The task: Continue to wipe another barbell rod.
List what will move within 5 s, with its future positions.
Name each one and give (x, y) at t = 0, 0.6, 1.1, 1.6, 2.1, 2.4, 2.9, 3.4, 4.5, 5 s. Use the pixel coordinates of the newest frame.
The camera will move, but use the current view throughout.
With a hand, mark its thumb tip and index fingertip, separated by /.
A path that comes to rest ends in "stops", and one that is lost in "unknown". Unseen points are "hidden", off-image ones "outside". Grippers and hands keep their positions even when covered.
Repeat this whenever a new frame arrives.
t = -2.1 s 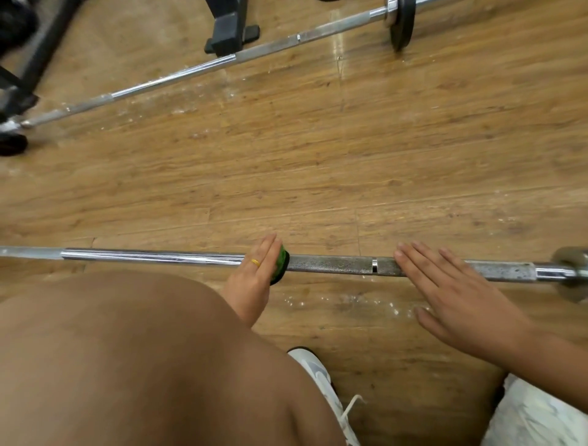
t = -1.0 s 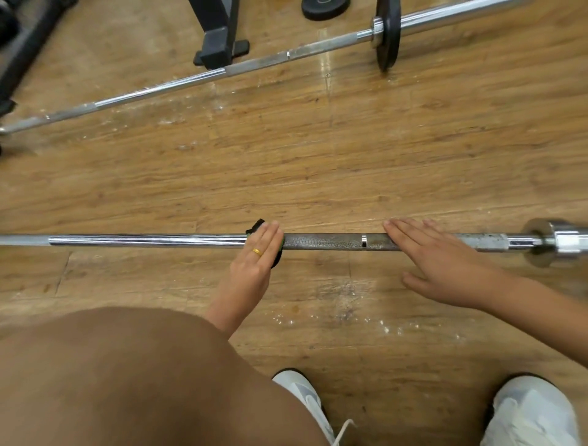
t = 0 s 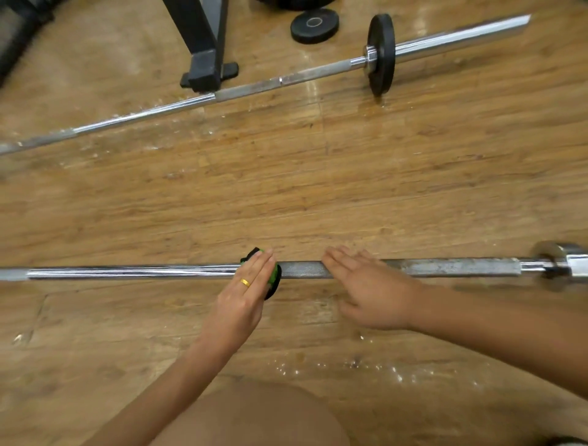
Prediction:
green and black scrubbing pad: (265, 272) (229, 274) (248, 269) (239, 270) (232, 271) (233, 271) (241, 263) (234, 271) (229, 263) (206, 269)
long steel barbell with worn grip: (144, 272) (136, 275) (131, 275) (131, 277) (131, 282) (130, 282) (124, 279) (141, 271) (147, 267) (140, 261)
left hand: (258, 282)/(270, 257) (222, 279)/(231, 251) (245, 280)/(252, 251) (234, 276)/(240, 245) (227, 279)/(233, 250) (229, 281)/(238, 253) (233, 266)/(244, 241) (227, 274)/(237, 248) (221, 265)/(227, 238) (196, 274)/(208, 243)
right hand: (337, 295)/(323, 246) (294, 288)/(298, 241) (291, 298)/(293, 251) (293, 291)/(291, 244) (290, 291)/(290, 242) (291, 291)/(292, 243) (289, 287)/(290, 239) (274, 293)/(283, 252) (276, 287)/(282, 247) (273, 301)/(283, 251)

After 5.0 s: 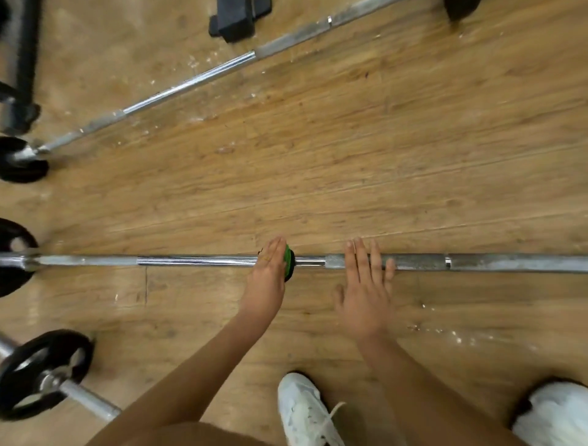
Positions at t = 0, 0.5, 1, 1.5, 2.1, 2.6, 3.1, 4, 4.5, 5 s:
green and black scrubbing pad: (284, 261) (289, 260) (292, 262) (302, 266) (314, 264) (312, 265) (315, 263) (288, 261) (276, 263) (297, 270)
long steel barbell with worn grip: (231, 261) (224, 260) (223, 265) (224, 267) (224, 265) (227, 268) (227, 270) (222, 268) (222, 268) (222, 273)
left hand: (276, 266)/(282, 238) (282, 266)/(296, 242) (285, 263)/(297, 247) (295, 265)/(307, 246) (303, 263)/(319, 245) (305, 265)/(319, 248) (308, 260)/(317, 239) (276, 262)/(289, 243) (265, 272)/(281, 250) (290, 282)/(306, 261)
right hand: (347, 288)/(354, 244) (341, 281)/(354, 242) (348, 280)/(352, 247) (350, 282)/(351, 249) (352, 284)/(351, 249) (350, 282)/(350, 249) (348, 279)/(351, 246) (349, 292)/(350, 246) (346, 292)/(349, 246) (346, 300)/(349, 256)

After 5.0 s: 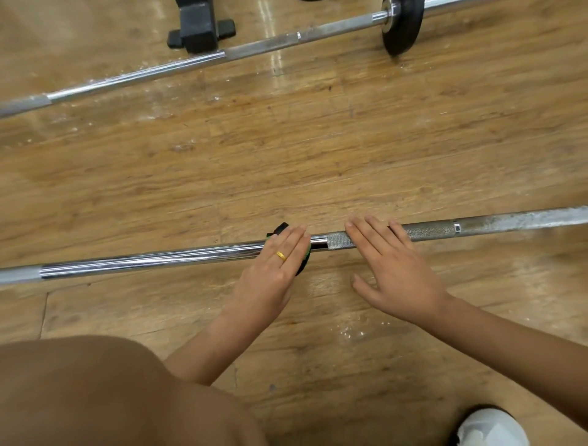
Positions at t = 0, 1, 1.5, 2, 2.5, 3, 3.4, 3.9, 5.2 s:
green and black scrubbing pad: (289, 247) (298, 288) (318, 303) (313, 290) (286, 274) (290, 245) (295, 227) (283, 208) (250, 196)
long steel barbell with worn grip: (188, 257) (186, 298) (189, 312) (194, 307) (190, 286) (189, 259) (191, 237) (191, 211) (192, 196)
left hand: (279, 266)/(302, 233) (293, 300)/(312, 270) (310, 305)/(331, 277) (309, 312)/(336, 292) (274, 290)/(299, 263) (286, 267)/(311, 248) (284, 251)/(312, 219) (276, 221)/(292, 189) (247, 220)/(262, 182)
right hand: (353, 274)/(350, 223) (362, 314)/(361, 264) (367, 324)/(364, 281) (365, 319)/(362, 275) (354, 298)/(358, 250) (348, 272)/(351, 228) (344, 252)/(345, 206) (345, 226)/(341, 179) (339, 207)/(336, 163)

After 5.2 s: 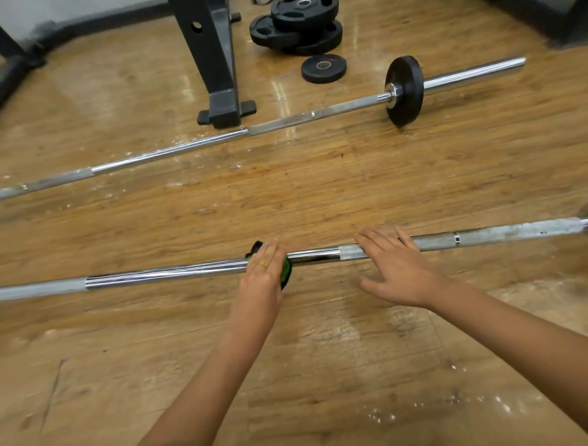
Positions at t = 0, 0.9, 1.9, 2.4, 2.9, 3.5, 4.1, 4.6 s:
green and black scrubbing pad: (271, 264) (246, 267) (236, 276) (233, 272) (235, 273) (232, 273) (215, 269) (246, 261)
long steel barbell with worn grip: (216, 268) (202, 269) (200, 277) (195, 273) (198, 273) (207, 272) stops
left hand: (268, 288)/(283, 250) (245, 284)/(259, 253) (235, 291)/(247, 261) (230, 287)/(244, 257) (233, 295)/(244, 257) (228, 288)/(238, 257) (213, 275)/(217, 250) (242, 261)/(241, 246)
right hand: (361, 278)/(354, 231) (301, 281)/(303, 242) (288, 270)/(300, 252) (299, 289)/(299, 244) (305, 292)/(295, 242) (298, 294)/(302, 248) (295, 294)/(301, 247) (295, 297)/(301, 251)

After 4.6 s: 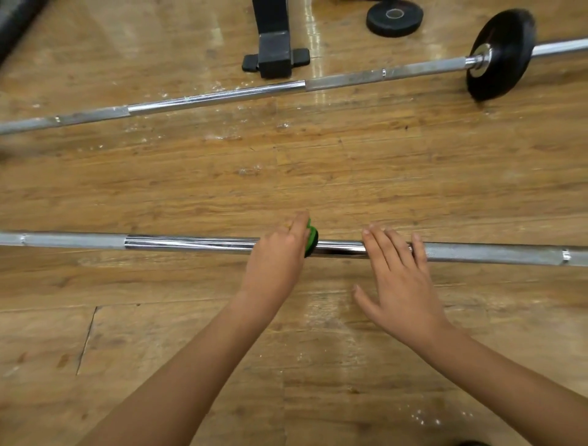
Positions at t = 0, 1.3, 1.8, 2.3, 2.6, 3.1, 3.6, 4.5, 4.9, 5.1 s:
green and black scrubbing pad: (305, 237) (272, 257) (243, 255) (257, 255) (283, 264) (277, 269) (278, 300) (285, 324) (283, 321) (259, 315)
long steel barbell with worn grip: (262, 246) (274, 265) (277, 263) (276, 264) (274, 271) (265, 287) (267, 307) (273, 330) (273, 327) (271, 323)
left hand: (301, 236)/(300, 219) (280, 272)/(286, 247) (254, 268)/(262, 246) (272, 270)/(280, 248) (297, 281)/(305, 259) (282, 275)/(286, 253) (293, 312)/(299, 288) (300, 343)/(309, 315) (298, 344)/(309, 318) (271, 333)/(281, 307)
right hand: (357, 285)/(369, 235) (367, 307)/(372, 253) (367, 305)/(372, 253) (371, 306)/(373, 254) (370, 314)/(371, 262) (371, 333)/(373, 280) (377, 359)/(375, 302) (378, 379)/(374, 330) (380, 377)/(375, 328) (382, 375)/(374, 323)

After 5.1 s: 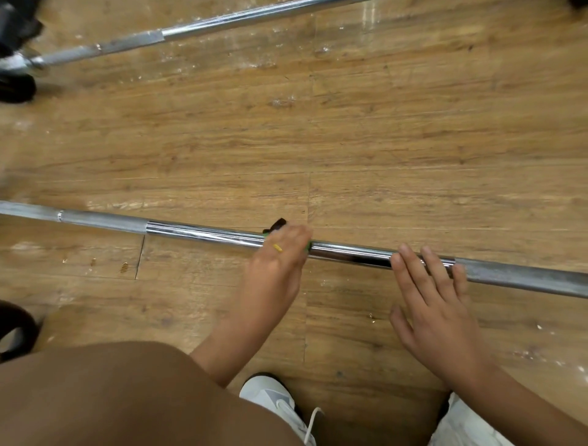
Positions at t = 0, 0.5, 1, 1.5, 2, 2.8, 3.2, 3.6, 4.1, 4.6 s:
green and black scrubbing pad: (286, 236) (313, 219) (299, 190) (295, 163) (284, 152) (263, 154) (265, 157) (291, 161) stops
long steel barbell with worn grip: (297, 246) (303, 229) (308, 200) (312, 174) (311, 158) (312, 161) (303, 168) (294, 167) (301, 166) (299, 167)
left hand: (296, 254)/(307, 230) (323, 238)/(334, 218) (309, 213)/(321, 190) (302, 187)/(316, 161) (291, 160)/(299, 138) (245, 170)/(272, 142) (259, 171)/(279, 149) (284, 173)/(306, 150) (278, 172)/(302, 149) (274, 178)/(301, 155)
right hand: (400, 302)/(398, 252) (397, 285)/(401, 230) (394, 249)/(403, 196) (396, 220)/(404, 167) (399, 200)/(403, 151) (348, 191)/(332, 145) (341, 205)/(332, 143) (309, 181)/(332, 150) (319, 174)/(331, 153) (319, 177)/(331, 153)

